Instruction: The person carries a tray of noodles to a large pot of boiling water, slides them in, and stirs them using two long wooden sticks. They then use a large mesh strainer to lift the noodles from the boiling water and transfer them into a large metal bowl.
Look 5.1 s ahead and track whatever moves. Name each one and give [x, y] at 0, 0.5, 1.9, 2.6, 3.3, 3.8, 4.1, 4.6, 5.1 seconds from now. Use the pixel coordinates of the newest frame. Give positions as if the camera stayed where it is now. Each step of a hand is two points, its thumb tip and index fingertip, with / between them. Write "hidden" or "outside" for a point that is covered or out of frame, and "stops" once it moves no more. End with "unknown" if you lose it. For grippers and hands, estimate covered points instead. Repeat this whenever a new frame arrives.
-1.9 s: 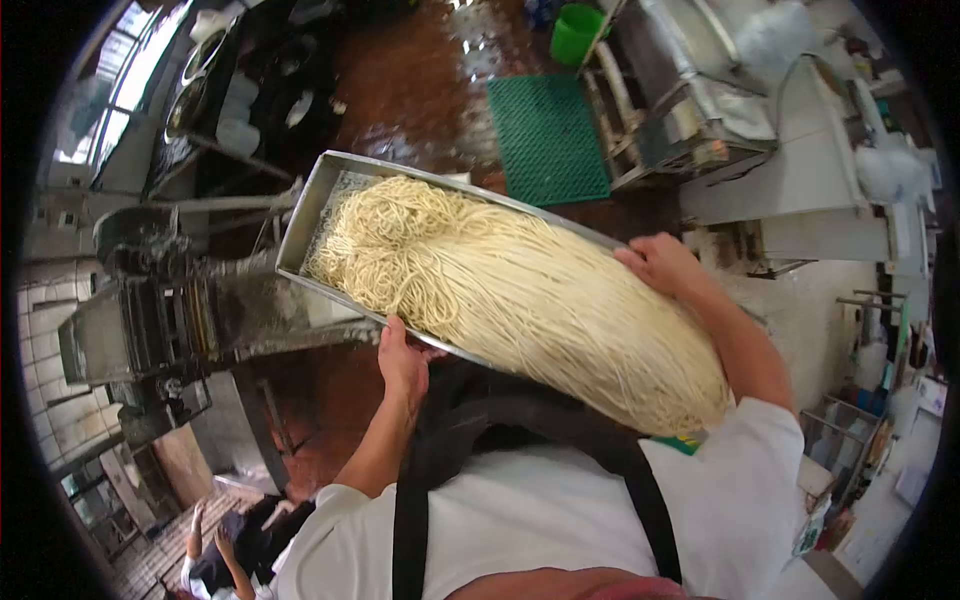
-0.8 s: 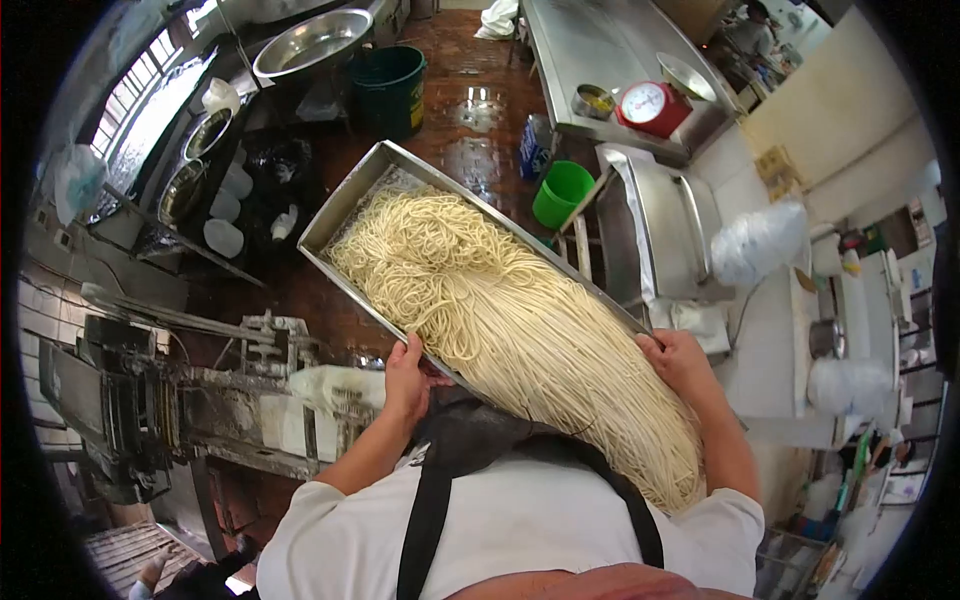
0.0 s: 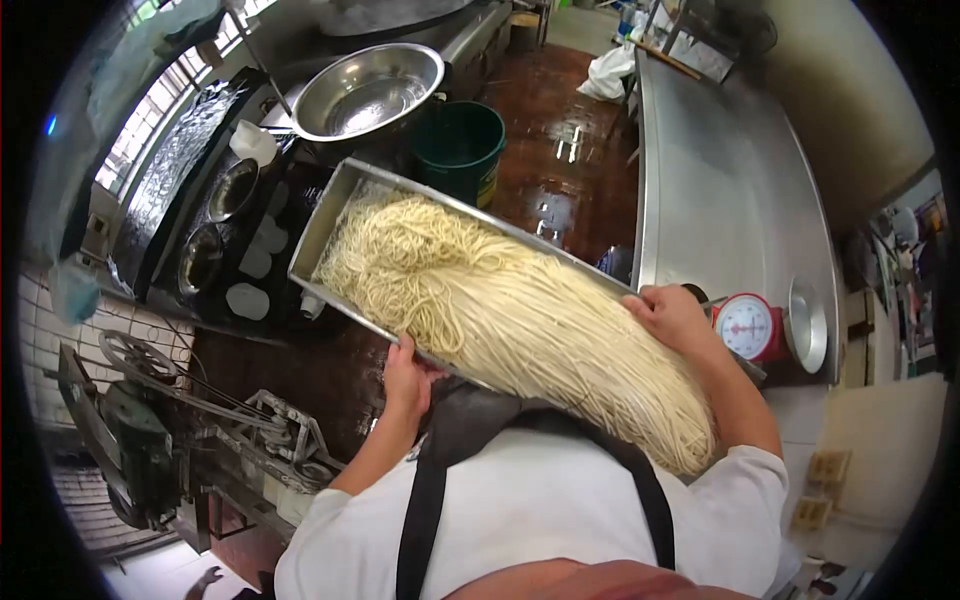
long metal tray: [502, 312] [531, 153] [539, 39] [501, 17] [501, 24] [466, 43] [463, 45] [467, 51] [473, 50]
pile of yellow noodles: [513, 318] [540, 157] [545, 38] [505, 16] [506, 24] [473, 43] [466, 46] [477, 33] [491, 21]
left hand: [402, 330]/[417, 330] [449, 172]/[461, 181] [510, 52]/[518, 58] [487, 31]/[490, 35] [488, 40]/[491, 45] [407, 50]/[410, 55] [408, 42]/[407, 55] [458, 37]/[453, 52] [464, 1]/[455, 7]
right hand: [628, 302]/[650, 311] [632, 144]/[650, 158] [605, 25]/[618, 30] outside [533, 3]/[543, 4] [482, 21]/[490, 27] [467, 24]/[474, 31] stops

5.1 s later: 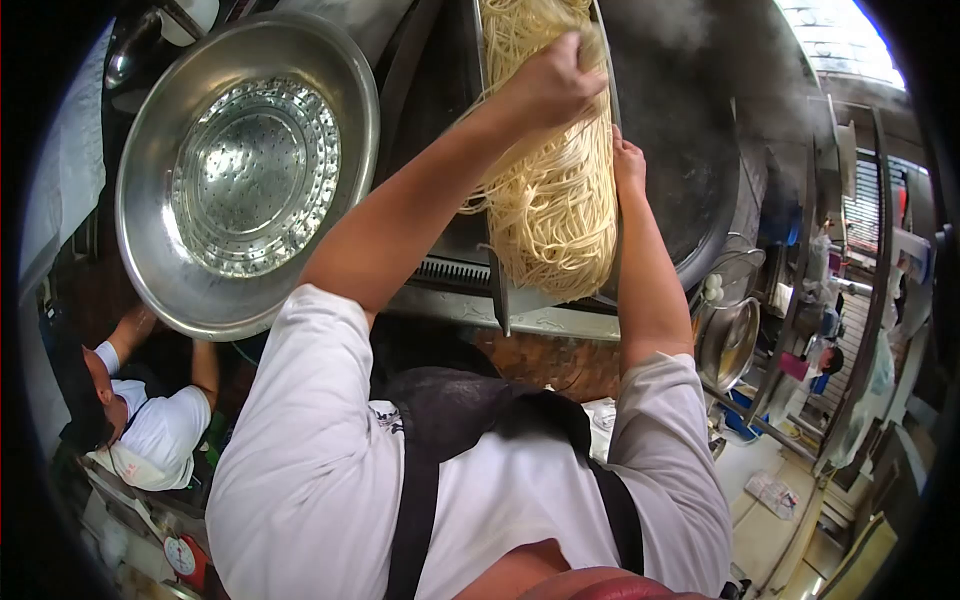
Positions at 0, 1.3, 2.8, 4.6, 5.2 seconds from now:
long metal tray: [547, 147] [542, 130] [541, 135] [520, 122] [520, 122]
pile of yellow noodles: [550, 165] [547, 138] [548, 151] [727, 171] [634, 137]
left hand: [602, 80]/[580, 61] [503, 83]/[474, 53] [504, 69]/[485, 42] [806, 140]/[804, 143] [621, 92]/[568, 49]
right hand: [611, 127]/[607, 147] [613, 176]/[620, 168] [616, 179]/[622, 177] [834, 186]/[843, 192] [642, 181]/[657, 156]

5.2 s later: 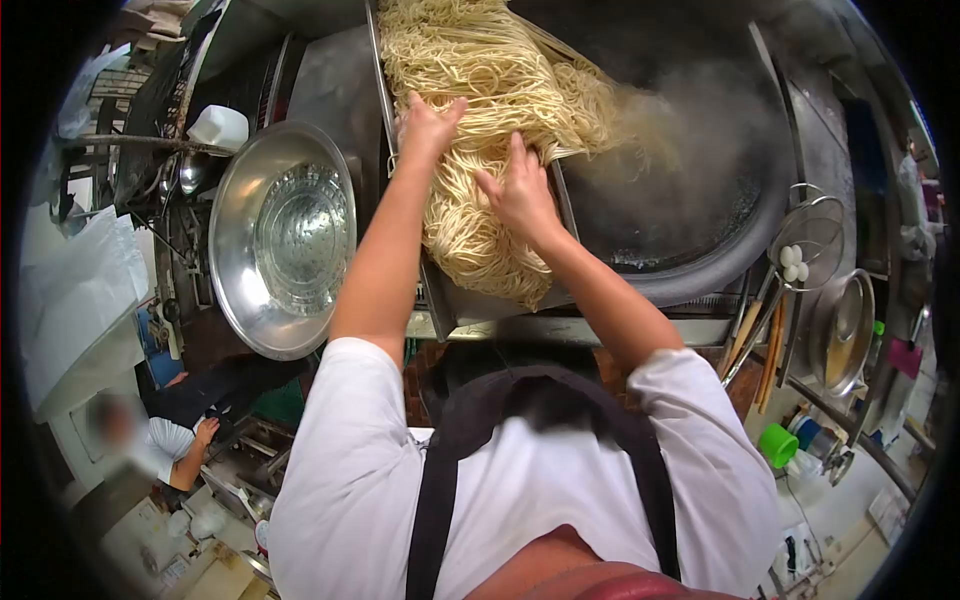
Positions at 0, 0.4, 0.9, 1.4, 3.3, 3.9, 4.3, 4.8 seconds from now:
pile of yellow noodles: [487, 135] [482, 125] [549, 106] [607, 96] [610, 81] [487, 114] [492, 140] [497, 32]
left hand: [462, 102]/[405, 97] [451, 40]/[480, 47] unknown
right hand: [477, 178]/[518, 140] [492, 71]/[522, 49] unknown

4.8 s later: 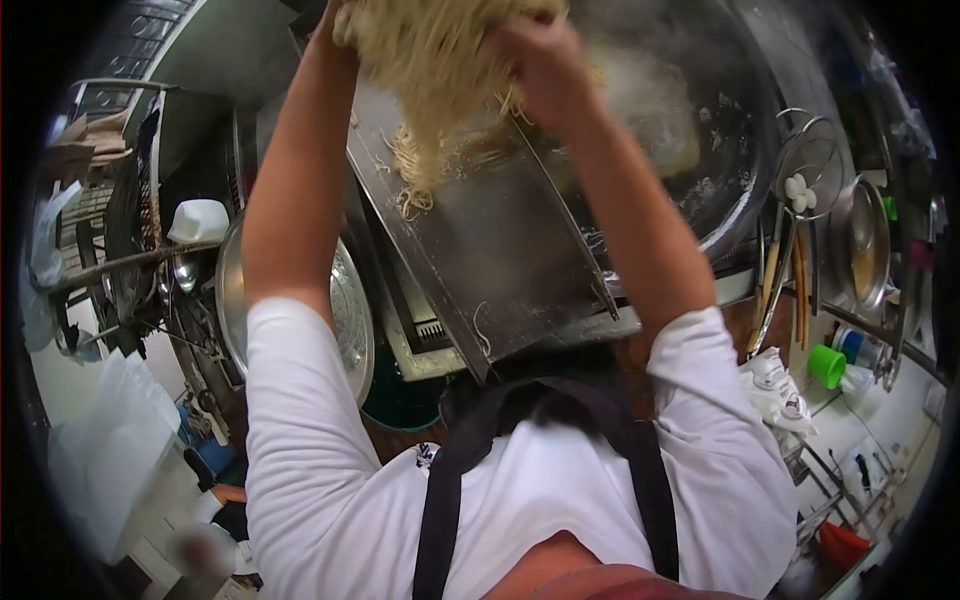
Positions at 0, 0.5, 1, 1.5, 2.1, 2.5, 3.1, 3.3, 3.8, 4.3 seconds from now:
long metal tray: [458, 172] [458, 172] [458, 172] [458, 172] [458, 172] [458, 172] [466, 193] [468, 214] [418, 407] [353, 502]
pile of yellow noodles: [442, 52] [575, 39] [605, 111] stops
left hand: outside outside [527, 104]/[469, 72] outside outside [489, 96]/[448, 90] [439, 292]/[410, 279] [427, 323]/[404, 301] [377, 496]/[358, 480] [359, 558]/[346, 551]
right hand: [492, 26]/[481, 8] outside [672, 189]/[667, 152] [723, 224]/[718, 193] [728, 242]/[722, 215] [709, 255]/[703, 232] [499, 154]/[520, 128] [510, 171]/[511, 149] [428, 447]/[413, 431] [328, 504]/[321, 494]

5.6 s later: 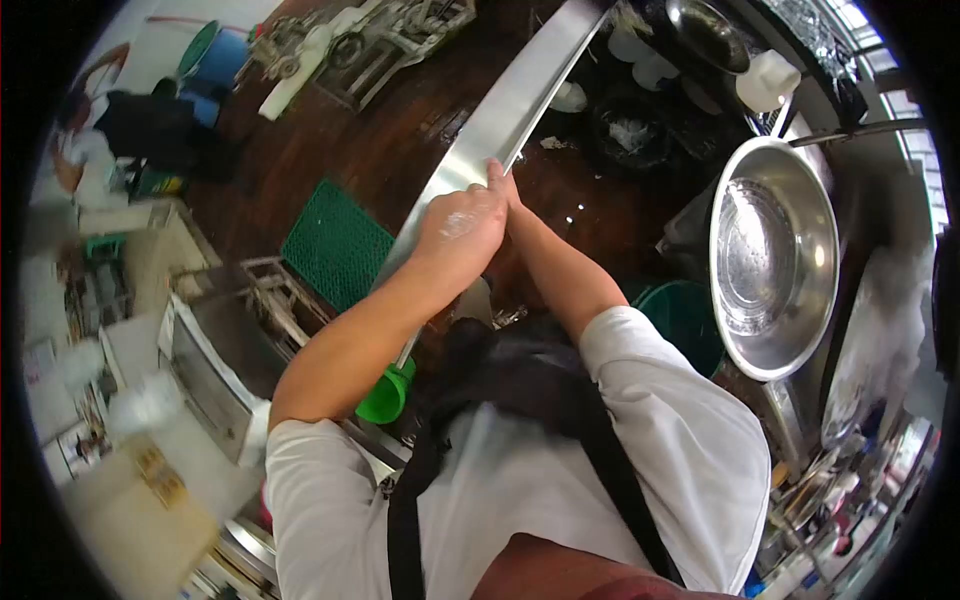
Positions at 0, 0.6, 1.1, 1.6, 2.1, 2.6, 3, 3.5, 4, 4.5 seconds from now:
long metal tray: [487, 142] [351, 42] outside outside outside outside stops
left hand: [483, 207]/[488, 161] [243, 70]/[257, 54] [229, 33]/[238, 23] outside outside outside outside outside outside [247, 18]/[267, 1]
right hand: [480, 163]/[481, 165] [412, 42]/[419, 42] outside outside outside outside outside outside [338, 12]/[356, 4] [268, 22]/[287, 12]

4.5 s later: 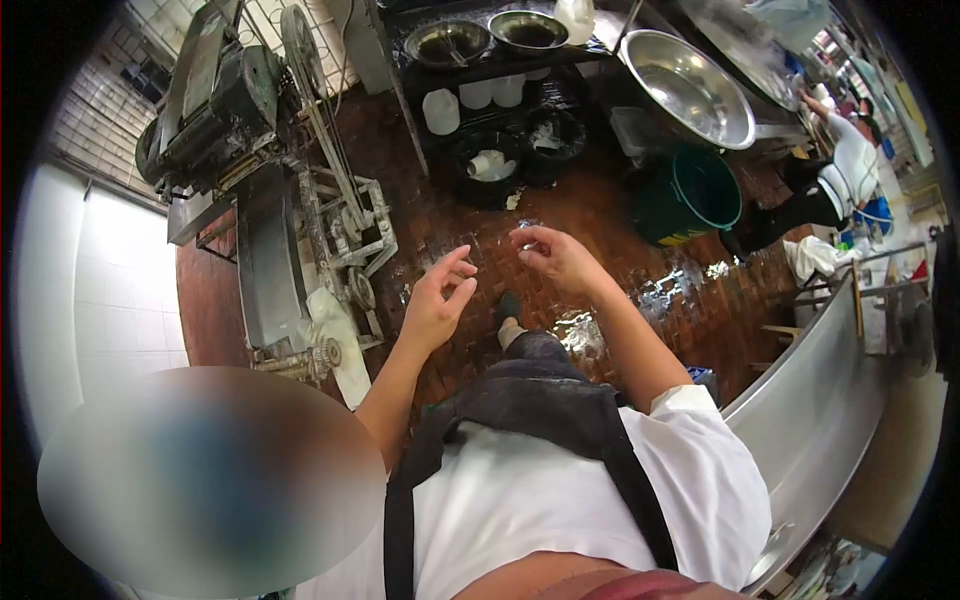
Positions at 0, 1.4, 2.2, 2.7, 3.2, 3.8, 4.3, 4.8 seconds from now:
left hand: [469, 283]/[466, 250] outside outside outside outside outside outside outside
right hand: [522, 257]/[514, 240] [521, 0]/outside outside outside outside outside outside outside

